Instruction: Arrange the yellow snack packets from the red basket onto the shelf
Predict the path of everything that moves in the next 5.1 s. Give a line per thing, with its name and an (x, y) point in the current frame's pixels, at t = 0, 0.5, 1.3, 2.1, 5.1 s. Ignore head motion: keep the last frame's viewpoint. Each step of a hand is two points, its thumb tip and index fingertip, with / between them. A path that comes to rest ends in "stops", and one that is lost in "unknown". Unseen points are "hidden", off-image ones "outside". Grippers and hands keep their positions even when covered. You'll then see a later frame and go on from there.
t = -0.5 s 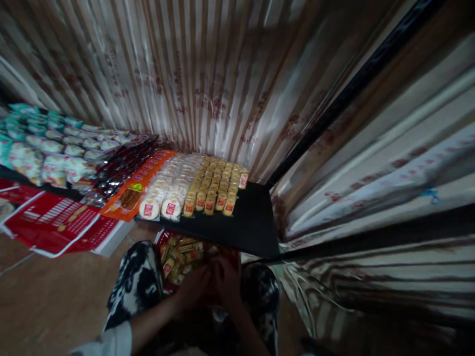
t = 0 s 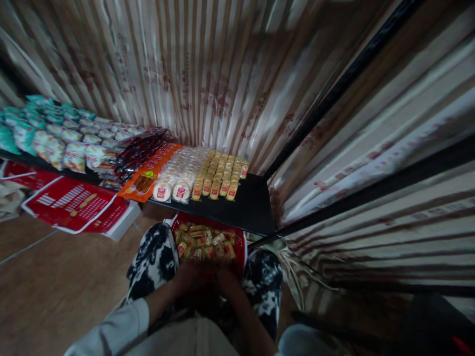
yellow snack packet: hidden hidden hidden (203, 234) (245, 173)
right hand: (218, 279)/(211, 274) (207, 273)/(204, 269) (206, 239)/(203, 239) (214, 235)/(211, 231) (234, 221)/(230, 215)

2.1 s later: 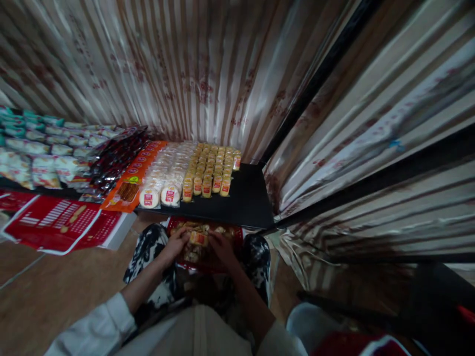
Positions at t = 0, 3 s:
yellow snack packet: (197, 238) (236, 166)
left hand: (192, 232)/(194, 230) (230, 233)/(231, 221)
right hand: (210, 237)/(207, 232) (229, 219)/(224, 213)

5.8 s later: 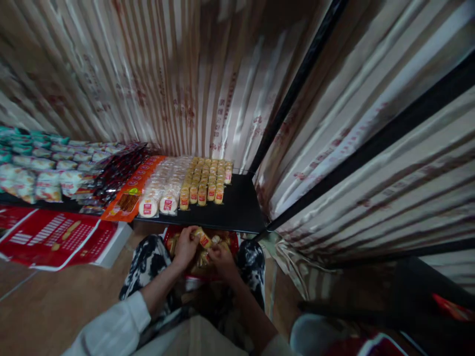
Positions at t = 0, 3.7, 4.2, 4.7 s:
yellow snack packet: (202, 237) (229, 180) stops
left hand: (197, 235)/(198, 229) (178, 246)/(184, 240) unknown
right hand: (209, 247)/(210, 249) (188, 249)/(182, 242) unknown

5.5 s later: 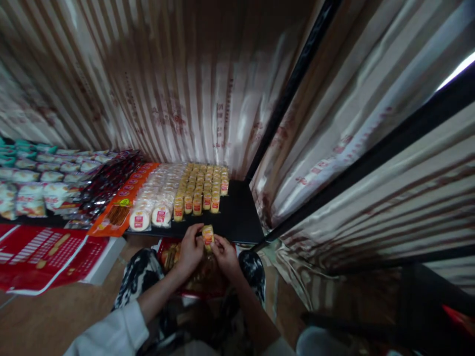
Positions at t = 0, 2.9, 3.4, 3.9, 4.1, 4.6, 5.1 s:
yellow snack packet: (209, 236) (225, 191) stops
yellow snack packet: hidden hidden hidden (184, 258) (192, 251) (216, 233) (230, 208)
left hand: (200, 238)/(204, 227) (176, 255)/(179, 251) (176, 258)/(178, 254) (179, 262)/(182, 257) (185, 261)/(189, 253) (210, 241)/(213, 232) (230, 220)/(230, 214)
right hand: (212, 243)/(210, 236) (176, 262)/(171, 261) unknown

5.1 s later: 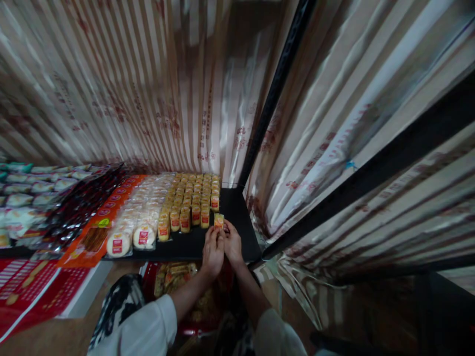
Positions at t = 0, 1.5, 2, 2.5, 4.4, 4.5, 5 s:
yellow snack packet: (219, 222) (215, 210) stops
left hand: (219, 237)/(220, 229) (223, 228)/(221, 216) unknown

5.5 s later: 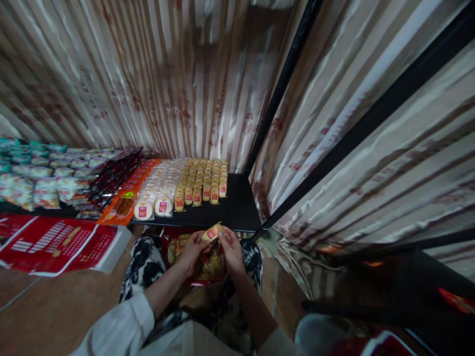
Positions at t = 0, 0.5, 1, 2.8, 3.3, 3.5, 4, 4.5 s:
yellow snack packet: (212, 233) (227, 209) (224, 193) stops
yellow snack packet: hidden hidden hidden hidden hidden hidden (199, 239) (219, 225)
left hand: (209, 242)/(207, 235) (221, 223)/(217, 213) (228, 207)/(227, 199) unknown
right hand: (220, 232)/(221, 228) (229, 211)/(234, 203) (227, 196)/(228, 190) (191, 249)/(188, 242) unknown

